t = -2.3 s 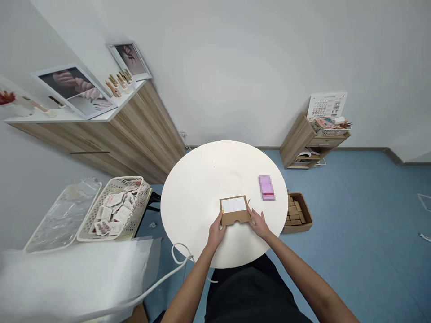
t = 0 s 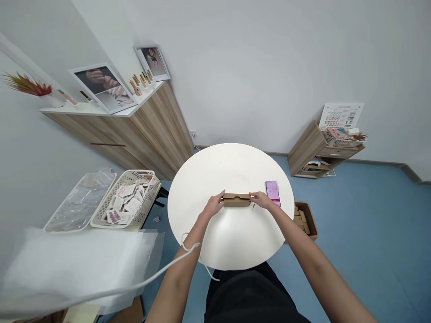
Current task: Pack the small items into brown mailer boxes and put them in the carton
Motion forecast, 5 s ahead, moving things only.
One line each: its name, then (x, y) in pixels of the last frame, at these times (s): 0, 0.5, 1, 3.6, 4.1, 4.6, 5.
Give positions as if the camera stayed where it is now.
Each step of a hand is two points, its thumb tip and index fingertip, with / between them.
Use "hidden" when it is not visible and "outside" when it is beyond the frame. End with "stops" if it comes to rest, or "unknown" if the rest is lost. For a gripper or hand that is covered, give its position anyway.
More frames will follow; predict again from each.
brown cardboard mailer box: (236, 200) (237, 202) (239, 203) (292, 216) (292, 219) (292, 219) hidden
left hand: (225, 202)/(227, 193) (225, 206)/(227, 195) (227, 207)/(231, 199) (291, 216)/(288, 214) unknown
right hand: (251, 200)/(247, 194) (252, 206)/(246, 195) (250, 206)/(250, 196) (294, 218)/(294, 215) (295, 223)/(297, 220) (310, 223)/(308, 218) (307, 215)/(301, 213)

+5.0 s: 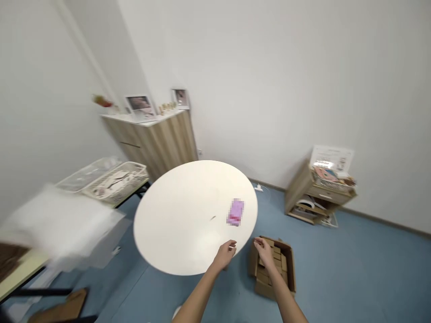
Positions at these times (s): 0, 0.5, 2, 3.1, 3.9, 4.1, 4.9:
clear hinged plastic case: hidden hidden (76, 183) (141, 215) (171, 209) (171, 207) (179, 212)
left hand: (234, 250)/(237, 244) (78, 263)/(87, 254) (67, 188)/(69, 187) (133, 205)/(147, 211) (165, 204)/(174, 200) (166, 203)/(174, 201) (170, 204)/(175, 208)
right hand: (255, 242)/(253, 240) (130, 234)/(133, 232) (74, 177)/(77, 175) (116, 218)/(137, 203) (164, 209)/(169, 202) (163, 209)/(169, 202) (182, 207)/(182, 212)

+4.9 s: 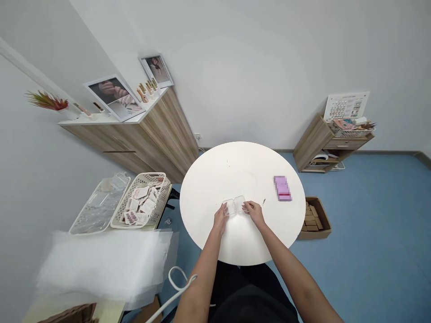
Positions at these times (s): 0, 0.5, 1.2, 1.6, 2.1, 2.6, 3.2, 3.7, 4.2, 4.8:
card of pink press-on nails: (131, 217) (131, 217) (131, 217) (131, 217) (130, 223) (129, 218) (180, 208) (225, 207) stops
left hand: (224, 202)/(227, 203) (221, 205)/(221, 204) (155, 221)/(147, 213) (146, 235)/(136, 226) (142, 238)/(133, 227) (142, 237)/(132, 227) (186, 212)/(178, 203) (228, 210)/(221, 202) (232, 207)/(223, 200) (226, 208)/(221, 202)
right hand: (244, 202)/(243, 206) (245, 202)/(245, 205) (194, 196)/(194, 196) (140, 213)/(139, 212) (133, 216)/(134, 216) (133, 214)/(135, 214) (183, 203)/(188, 205) (240, 203)/(240, 205) (248, 210)/(247, 210) (246, 207)/(246, 205)

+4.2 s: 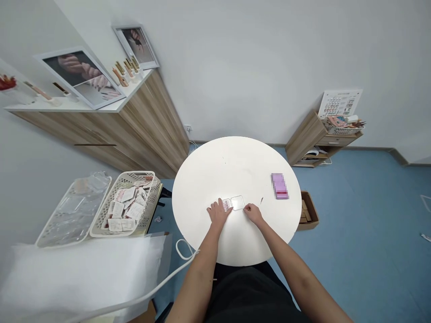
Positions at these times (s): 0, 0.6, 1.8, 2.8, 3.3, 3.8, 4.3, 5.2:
clear hinged plastic case: (233, 204) (231, 204) (229, 209) (228, 202) (227, 191) stops
card of pink press-on nails: (227, 205) (225, 206) (229, 209) (228, 202) (228, 191) stops
left hand: (230, 207)/(220, 199) (224, 209)/(218, 202) (225, 226)/(229, 212) (229, 229)/(216, 207) (231, 228)/(219, 207) (168, 262)/(163, 252) (130, 302)/(114, 291) (104, 307)/(114, 298)
right hand: (246, 210)/(245, 210) (244, 207)/(244, 204) (234, 219)/(229, 212) (231, 208)/(228, 195) (228, 198)/(226, 186) (178, 236)/(170, 225) (139, 283)/(125, 274) (109, 317)/(109, 287)

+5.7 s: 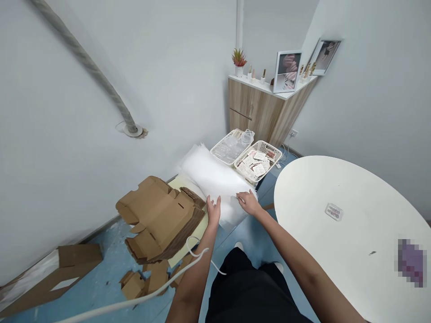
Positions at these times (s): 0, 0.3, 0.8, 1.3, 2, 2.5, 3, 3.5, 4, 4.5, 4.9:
clear hinged plastic case: (333, 212) (333, 212) (333, 212) (333, 212) (333, 212) (333, 212) (333, 212) (333, 212) (334, 206) (343, 207) (329, 216)
card of pink press-on nails: (333, 212) (333, 212) (333, 212) (333, 212) (333, 212) (333, 212) (333, 212) (333, 212) (334, 206) (343, 207) (329, 216)
translucent white foam sheet: (215, 180) (220, 177) (292, 187) (345, 200) (316, 190) (308, 198) (307, 200) (306, 205) stops
left hand: (218, 197)/(212, 193) (215, 182)/(213, 181) (294, 189)/(305, 181) (355, 201)/(378, 197) (316, 206)/(316, 199) (306, 217)/(306, 206) (307, 209)/(300, 204) (303, 215)/(303, 205) (311, 238)/(310, 216) (311, 238)/(311, 216) (314, 240)/(314, 218)
right hand: (239, 199)/(235, 199) (268, 203)/(262, 201) (341, 232)/(330, 225) (412, 256)/(393, 246) (324, 225)/(316, 223) (316, 233)/(315, 222) (315, 224)/(314, 214) (311, 224)/(313, 214) (342, 220)/(341, 208) (343, 214)/(349, 204) (329, 223)/(337, 210)

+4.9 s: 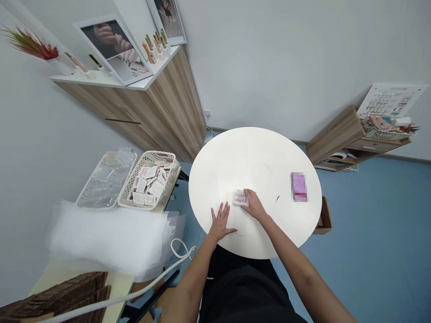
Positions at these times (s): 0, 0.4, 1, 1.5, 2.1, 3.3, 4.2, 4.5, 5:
clear hinged plastic case: (240, 197) (233, 212) (234, 212) (235, 212) (236, 211) (234, 209) (235, 212) (236, 217) (235, 207)
card of pink press-on nails: (240, 197) (233, 212) (234, 212) hidden hidden hidden hidden hidden hidden
translucent white foam sheet: (231, 188) (231, 188) (232, 192) (235, 187) (235, 187) (233, 190) (234, 197) (234, 202) (233, 202)
left hand: (237, 228)/(231, 206) (230, 234)/(227, 217) (225, 228)/(227, 228) (227, 215)/(230, 210) (227, 218)/(233, 206) (230, 208)/(230, 206) (231, 221)/(235, 207) (233, 225)/(236, 213) (231, 206)/(230, 210)
right hand: (243, 204)/(244, 188) (235, 218)/(234, 203) (239, 235)/(239, 227) (244, 208)/(244, 210) (244, 207)/(243, 204) (240, 210)/(238, 205) (238, 221)/(235, 207) (242, 224)/(238, 213) (239, 207)/(239, 205)

